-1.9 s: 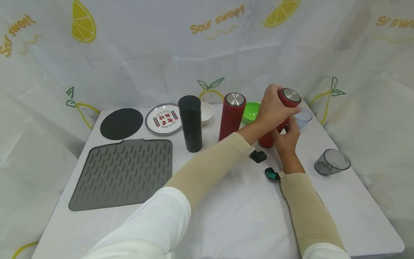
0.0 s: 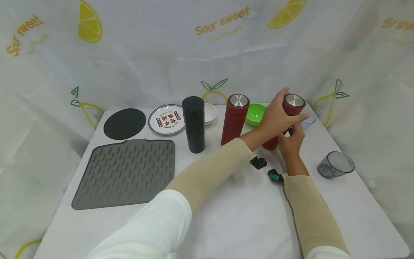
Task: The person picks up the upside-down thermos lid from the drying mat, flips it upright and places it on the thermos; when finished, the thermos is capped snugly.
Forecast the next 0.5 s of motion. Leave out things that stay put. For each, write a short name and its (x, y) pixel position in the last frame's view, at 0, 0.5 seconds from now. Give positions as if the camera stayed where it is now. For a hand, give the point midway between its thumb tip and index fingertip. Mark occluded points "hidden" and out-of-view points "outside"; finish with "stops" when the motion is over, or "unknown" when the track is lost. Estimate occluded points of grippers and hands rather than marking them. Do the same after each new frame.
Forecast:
left hand: (303, 99) (292, 102)

